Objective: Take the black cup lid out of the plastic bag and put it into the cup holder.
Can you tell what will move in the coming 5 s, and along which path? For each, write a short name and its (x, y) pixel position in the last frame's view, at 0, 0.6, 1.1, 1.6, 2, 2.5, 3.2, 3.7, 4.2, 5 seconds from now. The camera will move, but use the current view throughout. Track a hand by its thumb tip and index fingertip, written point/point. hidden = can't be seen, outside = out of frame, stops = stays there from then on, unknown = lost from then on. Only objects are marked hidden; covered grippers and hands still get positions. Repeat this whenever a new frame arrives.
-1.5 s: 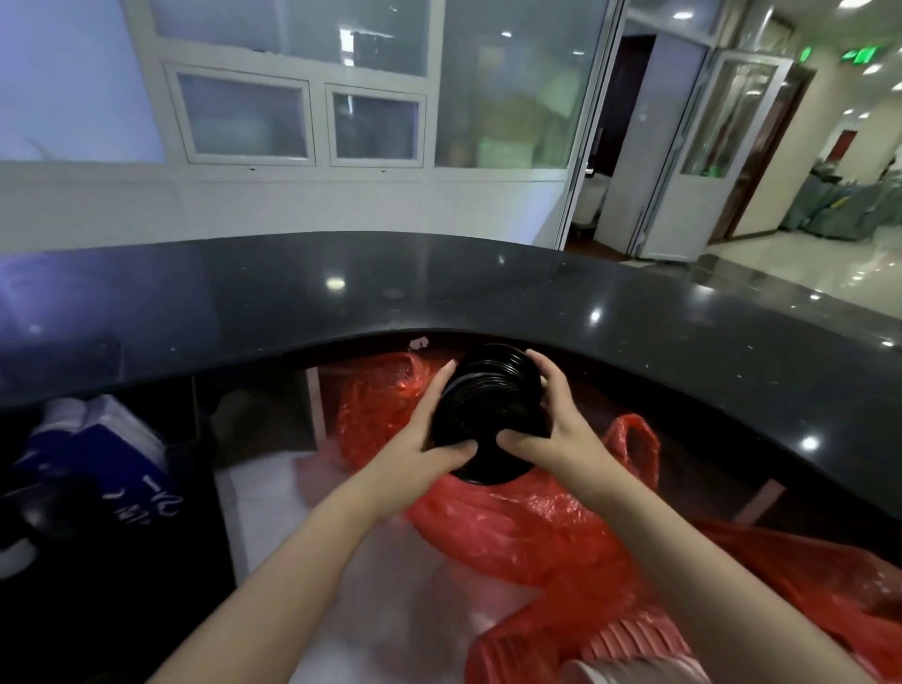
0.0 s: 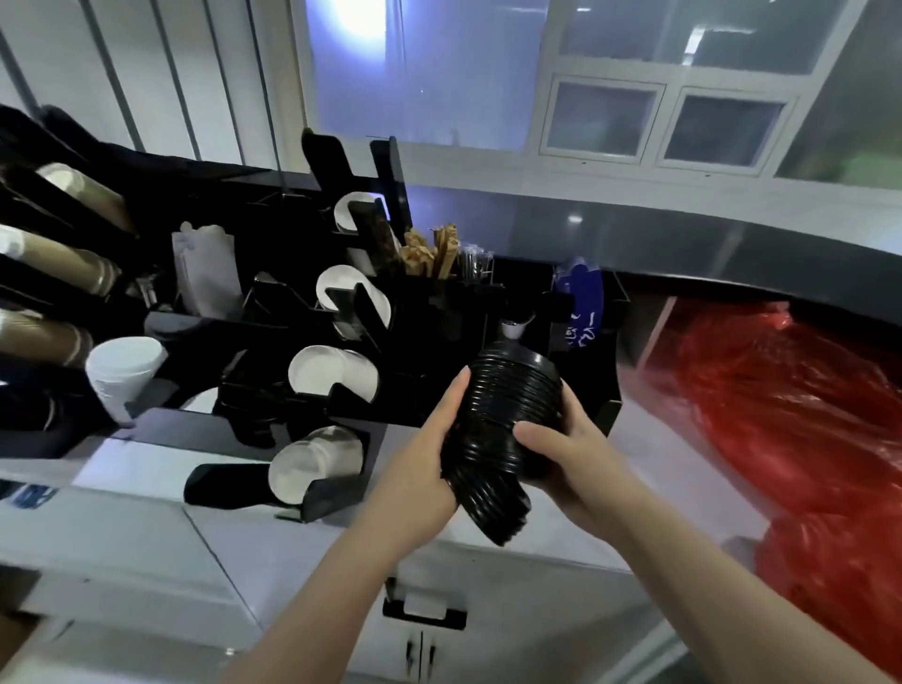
stack of black cup lids: (502, 430) (555, 356) (561, 323) (546, 311) (536, 308) (577, 314) (602, 349) (601, 357) (582, 379) (574, 374)
left hand: (492, 448)/(467, 362) (515, 355)/(532, 360) (532, 326)/(539, 323) (515, 310)/(518, 309) (498, 307)/(507, 308) (553, 322)/(532, 297) (577, 385)/(568, 335) (577, 388)/(568, 342) (545, 393)/(547, 353) (537, 387)/(546, 350)
right hand: (502, 439)/(511, 373) (548, 360)/(602, 318) (556, 340)/(602, 285) (533, 334)/(580, 288) (524, 331)/(573, 277) (564, 348)/(616, 289) (583, 385)/(632, 317) (580, 396)/(630, 325) (574, 417)/(605, 353) (580, 394)/(583, 349)

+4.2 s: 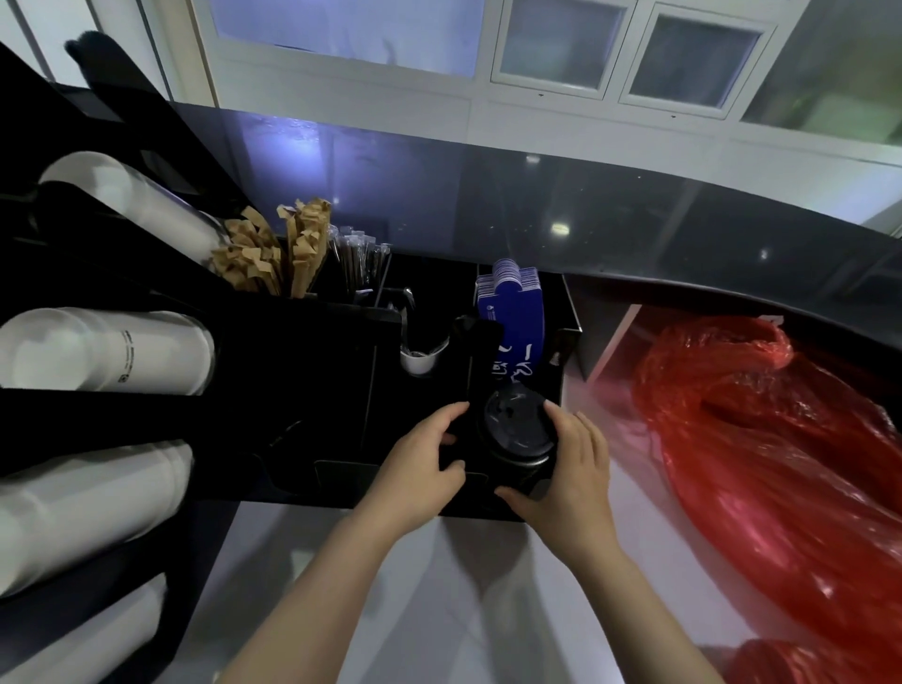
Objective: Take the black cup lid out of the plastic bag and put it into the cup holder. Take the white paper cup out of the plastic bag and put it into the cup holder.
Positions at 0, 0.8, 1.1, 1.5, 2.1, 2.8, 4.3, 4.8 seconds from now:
red plastic bag: (796, 666) (796, 666) (796, 666) (796, 666) (796, 666) outside outside outside
left hand: (459, 462)/(466, 398) (445, 461)/(459, 408) (458, 477)/(476, 418) (512, 630)/(561, 570) outside outside outside outside
right hand: (500, 492)/(545, 402) (507, 471)/(513, 404) (534, 495)/(539, 432) outside/(635, 625) outside outside outside outside

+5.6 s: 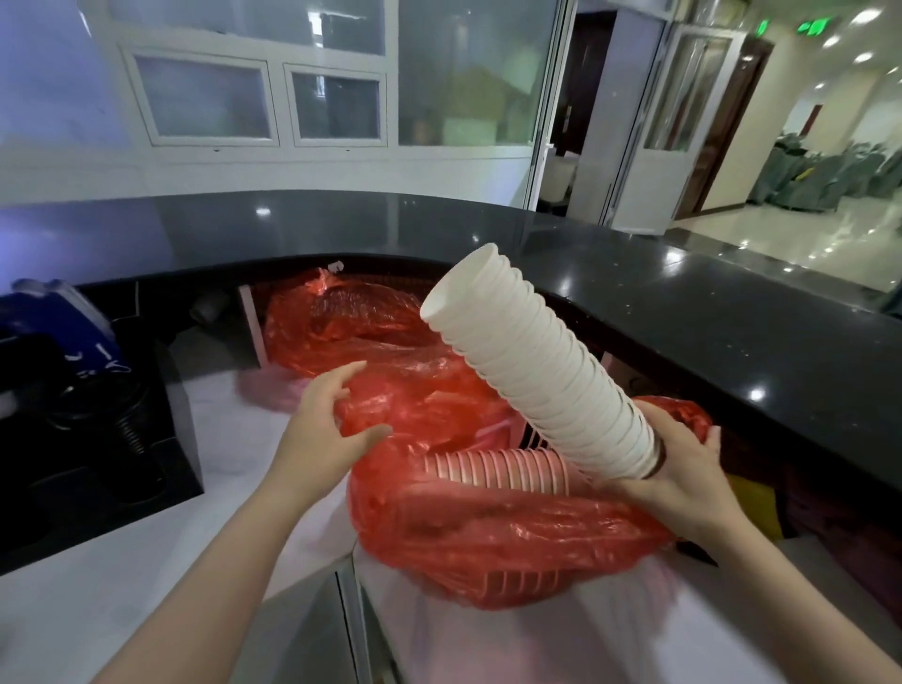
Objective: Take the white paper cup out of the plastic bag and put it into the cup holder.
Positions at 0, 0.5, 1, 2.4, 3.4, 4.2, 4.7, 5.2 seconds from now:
stack of white paper cups: (547, 369) (386, 342) outside outside hidden hidden hidden hidden
left hand: (400, 422)/(370, 354) (269, 336)/(225, 263) outside unknown
right hand: (590, 483)/(610, 397) (480, 430)/(503, 334) (183, 535)/(200, 379) outside unknown

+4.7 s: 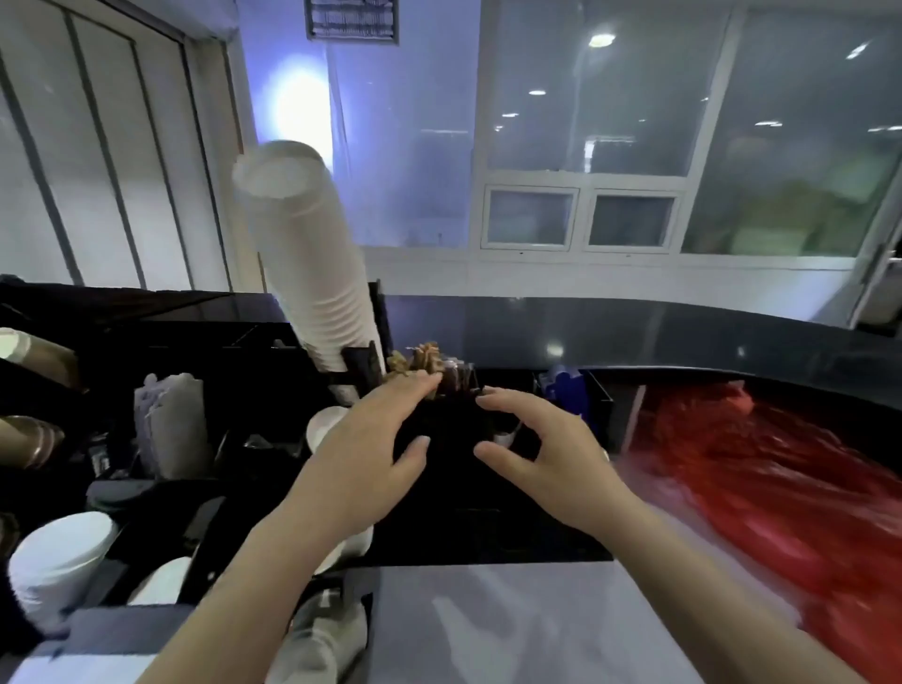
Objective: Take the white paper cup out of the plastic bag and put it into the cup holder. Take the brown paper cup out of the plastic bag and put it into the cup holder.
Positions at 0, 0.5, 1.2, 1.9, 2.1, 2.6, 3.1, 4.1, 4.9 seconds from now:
left hand: (427, 435)/(442, 366) (834, 583)/(857, 504) outside outside/(859, 568) outside/(842, 572) (791, 641)/(823, 580) (761, 643)/(782, 585) (834, 676)/(826, 593) (898, 582)/outside
right hand: (471, 448)/(469, 393) outside outside outside outside outside outside outside outside

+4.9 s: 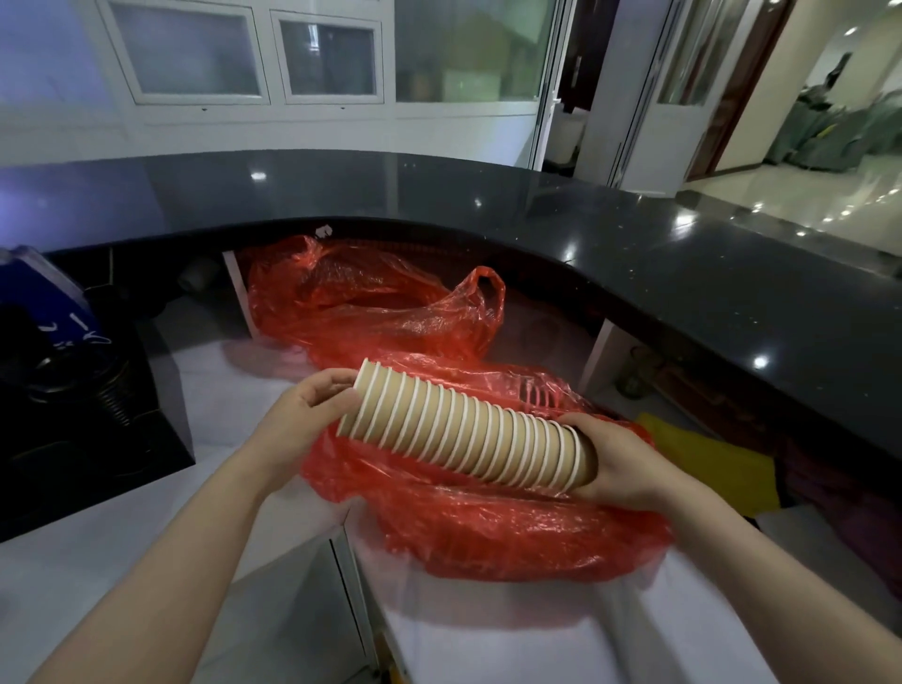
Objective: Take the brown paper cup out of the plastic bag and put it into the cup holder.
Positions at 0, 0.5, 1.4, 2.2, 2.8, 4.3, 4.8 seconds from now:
tall stack of smooth brown paper cups: (472, 430) (470, 385) (351, 380) (103, 497) hidden hidden hidden
left hand: (361, 396)/(374, 378) (343, 354)/(346, 389) (160, 378)/(184, 368) outside outside unknown
right hand: (558, 492)/(546, 426) (556, 470)/(555, 391) (454, 405)/(516, 329) (329, 371)/(383, 317) outside/(7, 632) unknown

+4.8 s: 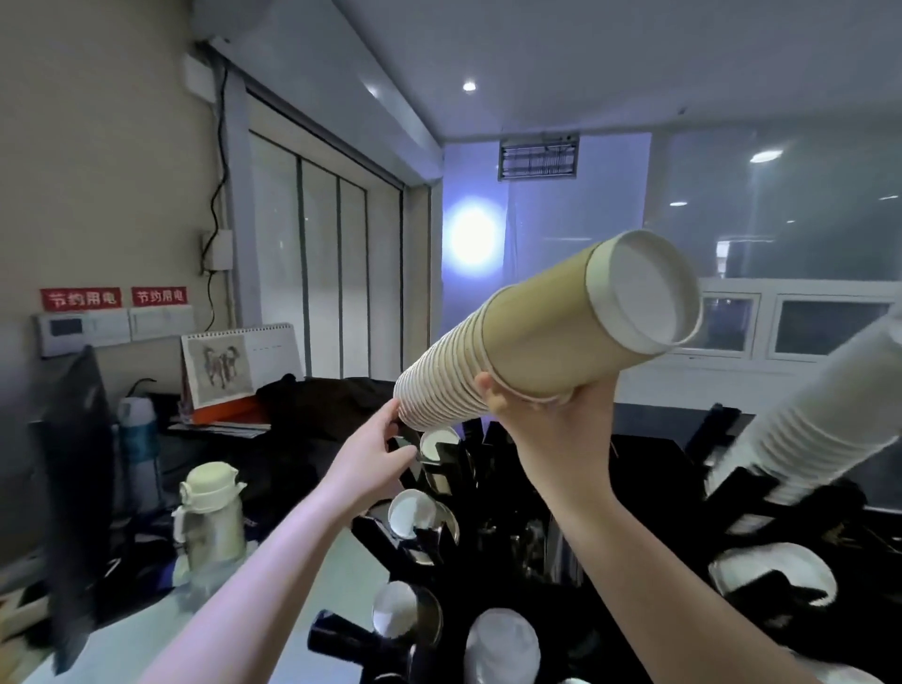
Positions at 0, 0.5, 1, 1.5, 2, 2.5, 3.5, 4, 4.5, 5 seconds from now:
tall stack of smooth brown paper cups: (536, 338) (445, 327) (389, 366) (395, 377) (397, 381) (397, 381) hidden hidden hidden hidden
left hand: (414, 448)/(408, 390) (397, 448)/(415, 415) (388, 462)/(403, 418) (359, 498)/(376, 443) (358, 585)/(377, 516) outside unknown
right hand: (477, 383)/(538, 336) (403, 348)/(456, 297) (381, 398)/(425, 355) (401, 447)/(430, 413) (400, 569)/(408, 534) outside unknown

